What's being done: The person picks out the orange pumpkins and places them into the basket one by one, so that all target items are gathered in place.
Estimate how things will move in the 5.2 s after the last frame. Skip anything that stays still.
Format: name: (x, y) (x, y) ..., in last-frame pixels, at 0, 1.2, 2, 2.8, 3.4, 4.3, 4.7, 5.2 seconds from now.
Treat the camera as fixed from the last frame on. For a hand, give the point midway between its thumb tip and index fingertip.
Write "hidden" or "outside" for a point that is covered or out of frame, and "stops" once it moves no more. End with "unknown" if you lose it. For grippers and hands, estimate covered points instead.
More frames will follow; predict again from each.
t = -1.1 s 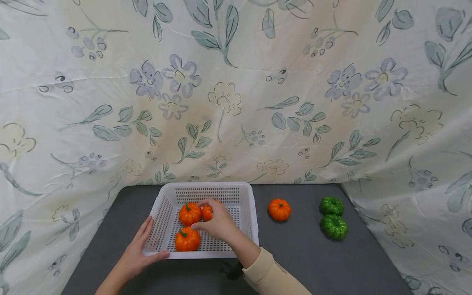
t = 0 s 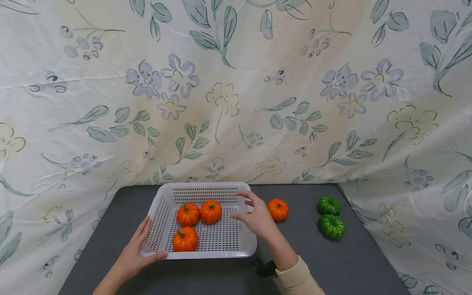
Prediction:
small orange pumpkin: (277, 210) (277, 210) (277, 208) (277, 209) (276, 205) (262, 203) (252, 206) (239, 210)
right hand: (235, 204) (278, 198) (278, 207) (279, 209) (277, 205) (263, 204) (254, 209) (239, 213)

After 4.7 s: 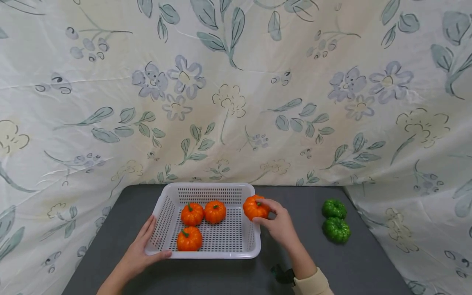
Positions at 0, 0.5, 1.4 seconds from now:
small orange pumpkin: (256, 208) (243, 212) (221, 222)
right hand: (257, 210) (243, 215) (219, 227)

